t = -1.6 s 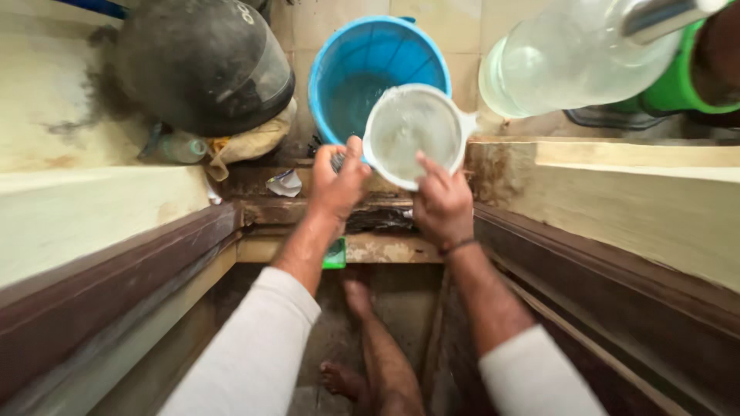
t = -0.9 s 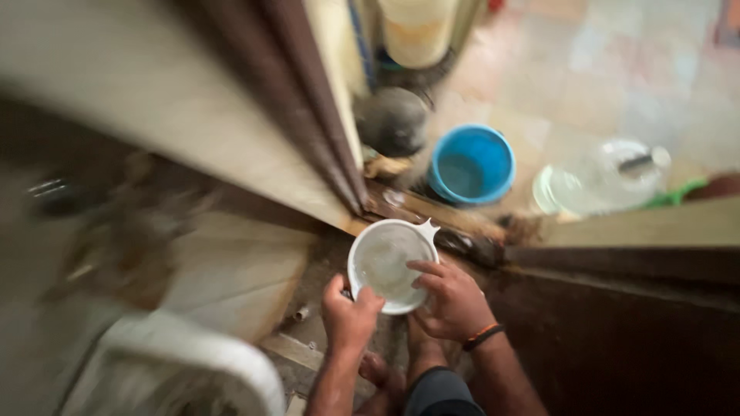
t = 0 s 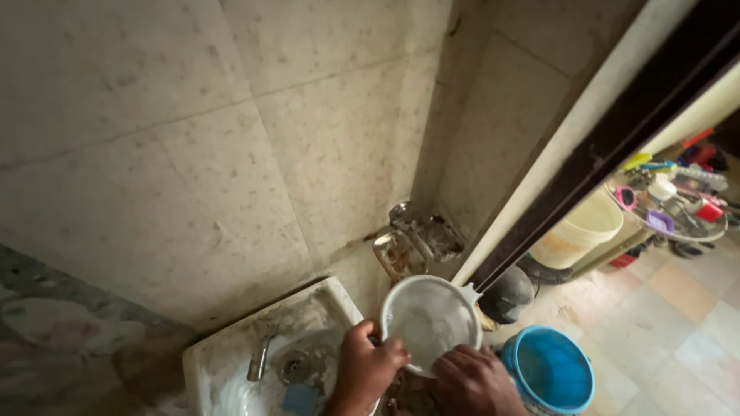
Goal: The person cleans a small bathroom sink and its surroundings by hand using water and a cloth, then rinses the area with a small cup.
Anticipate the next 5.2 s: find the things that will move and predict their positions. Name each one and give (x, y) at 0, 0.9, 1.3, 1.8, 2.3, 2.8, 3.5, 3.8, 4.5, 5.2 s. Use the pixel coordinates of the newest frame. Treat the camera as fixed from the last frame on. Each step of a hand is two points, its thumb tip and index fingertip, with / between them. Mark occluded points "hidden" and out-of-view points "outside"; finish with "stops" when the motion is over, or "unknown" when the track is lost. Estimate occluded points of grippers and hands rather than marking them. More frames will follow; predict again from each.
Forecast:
white plastic mug: (430, 325) (483, 279) (469, 253) (492, 264) (497, 274) (468, 241) (468, 234) (470, 236) (466, 279) (332, 343)
left hand: (402, 346)/(392, 345) (375, 277)/(374, 290) (414, 257)/(420, 226) (423, 234)/(422, 219) (396, 257)/(399, 228) (428, 223)/(433, 214) (434, 220)/(434, 197) (410, 237)/(420, 218) (387, 254)/(394, 232) (280, 287)/(289, 310)
right hand: (425, 391)/(439, 381) (476, 316)/(490, 310) (475, 284)/(470, 282) (484, 287)/(481, 289) (484, 309)/(503, 301) (454, 272)/(479, 262) (449, 267)/(469, 251) (451, 265)/(479, 257) (445, 315)/(474, 312) (331, 393)/(352, 381)

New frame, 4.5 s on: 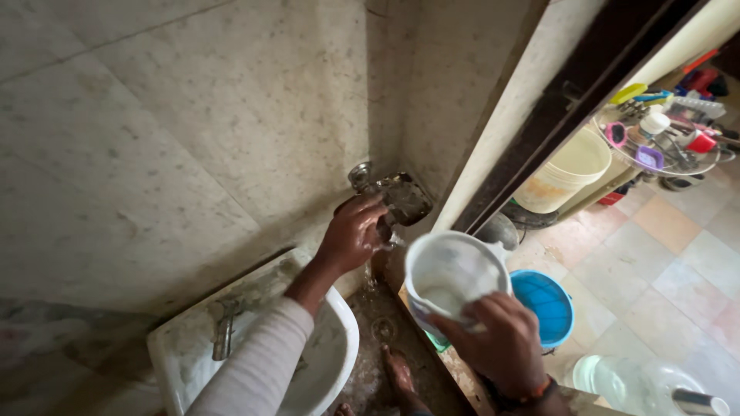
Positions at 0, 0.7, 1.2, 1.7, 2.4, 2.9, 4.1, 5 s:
white plastic mug: (456, 281) (305, 336) (311, 336) (304, 293) (269, 354) (318, 367) (295, 372) (483, 320)
left hand: (374, 231)/(382, 209) (256, 263)/(268, 286) (270, 332)/(267, 328) (249, 247)/(252, 246) (267, 319)/(267, 324) (262, 385)/(263, 385) (319, 337)/(309, 324) (409, 297)/(407, 288)
right hand: (427, 321)/(460, 319) (303, 388)/(325, 378) (305, 384)/(320, 362) (305, 344)/(325, 326) (267, 397)/(283, 369) (320, 411)/(324, 386) (274, 393)/(290, 365) (487, 330)/(492, 331)

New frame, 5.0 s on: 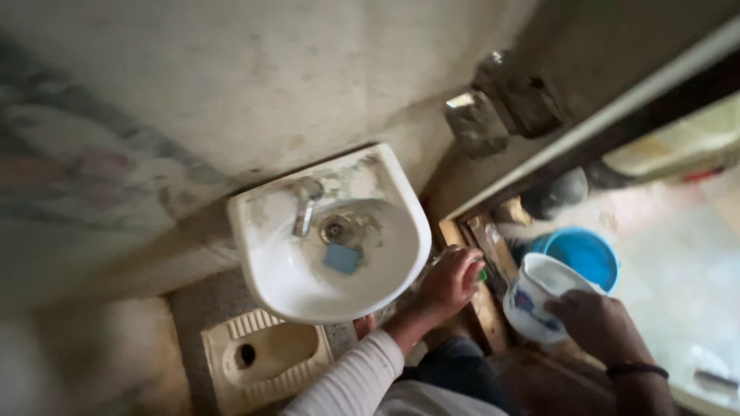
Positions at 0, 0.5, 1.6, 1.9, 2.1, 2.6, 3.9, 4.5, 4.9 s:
white plastic mug: (546, 297) (600, 261) (541, 247) (533, 249) (534, 248) (519, 248) (497, 281) (460, 269) (411, 263)
left hand: (476, 263)/(475, 254) (556, 239)/(549, 238) (545, 236)/(548, 232) (545, 237)/(551, 236) (541, 236)/(544, 235) (536, 237)/(548, 235) (471, 275)/(471, 282) (422, 281)/(418, 290) (373, 276)/(379, 269)
right hand: (550, 309)/(554, 310) (600, 261)/(607, 273) (531, 251)/(527, 251) (522, 253)/(518, 250) (524, 247)/(520, 243) (521, 237)/(523, 237) (476, 277)/(477, 279) (444, 239)/(444, 246) (370, 98)/(391, 127)

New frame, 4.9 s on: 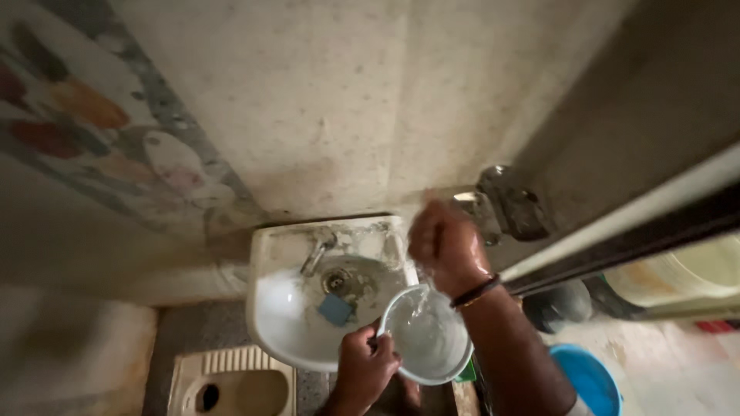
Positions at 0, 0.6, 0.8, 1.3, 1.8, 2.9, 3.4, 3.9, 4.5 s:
white plastic mug: (425, 335) (382, 329) (359, 323) (293, 323) (308, 317) (266, 336) (249, 313) (293, 325) (286, 328)
left hand: (392, 337)/(397, 333) (347, 340)/(352, 321) (330, 341)/(332, 320) (259, 337)/(271, 324) (276, 334)/(278, 312) (237, 359)/(234, 331) (214, 337)/(218, 315) (261, 343)/(262, 319) (250, 350)/(256, 338)
right hand: (423, 202)/(434, 227) (348, 317)/(351, 320) (341, 296)/(335, 305) (300, 165)/(287, 165) (306, 302)/(298, 302) (250, 326)/(251, 334) (314, 178)/(305, 166) (298, 322)/(290, 315) (307, 221)/(303, 232)

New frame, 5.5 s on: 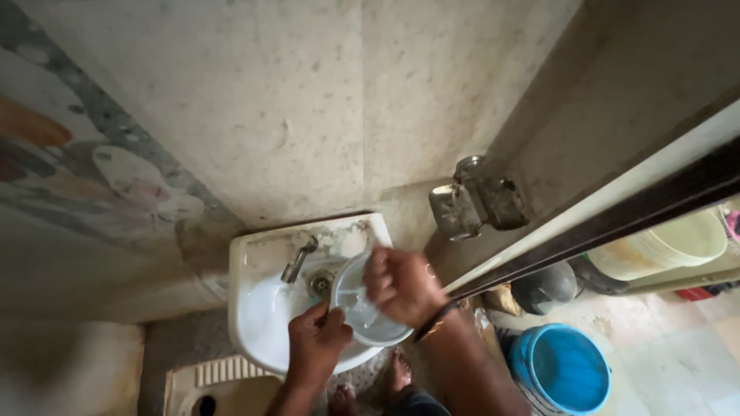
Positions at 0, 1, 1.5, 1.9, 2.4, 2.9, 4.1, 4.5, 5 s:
white plastic mug: (372, 300) (428, 292) (421, 299) (414, 300) (403, 308) (361, 332) (245, 358) (260, 344) (306, 336)
blue scrub pad: hidden hidden hidden hidden hidden hidden (315, 318) (345, 328) (436, 213)
left hand: (344, 313)/(347, 300) (396, 299)/(399, 289) (386, 306)/(395, 292) (381, 308)/(386, 304) (369, 314)/(374, 299) (324, 338)/(327, 321) (206, 389)/(207, 366) (222, 369)/(220, 348) (271, 353)/(273, 330)
right hand: (382, 248)/(392, 263) (398, 298)/(402, 297) (566, 137)/(565, 156) (534, 181)/(534, 173) (411, 257)/(428, 267) (555, 168)/(544, 165) (320, 328)/(309, 309) (347, 344)/(341, 326) (430, 218)/(442, 197)

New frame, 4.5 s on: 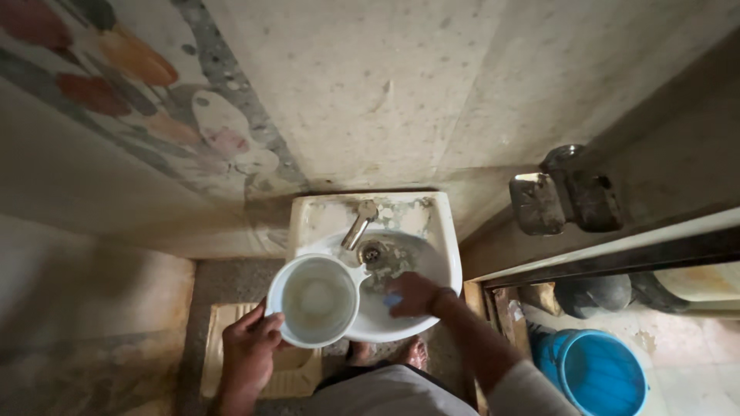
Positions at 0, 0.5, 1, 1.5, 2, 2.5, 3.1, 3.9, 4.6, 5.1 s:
white plastic mug: (313, 300) (356, 301) (352, 299) (355, 298) (355, 291) (361, 294) stops
blue scrub pad: (393, 299) (521, 201) (520, 204) (526, 202) (525, 210) (533, 204) (536, 216) (548, 205) (543, 196) (586, 200)
left hand: (279, 317)/(277, 297) (323, 311)/(325, 289) (321, 310)/(321, 291) (326, 309)/(325, 289) (328, 306)/(325, 288) (332, 305)/(331, 289) stops
right hand: (393, 315)/(387, 296) (510, 206)/(526, 184) (524, 217)/(521, 211) (516, 217)/(525, 222) (527, 216)/(541, 218) (518, 220)/(536, 210) (530, 228)/(543, 222) (547, 208)/(552, 215) (538, 215)/(545, 215) (586, 221)/(598, 219)

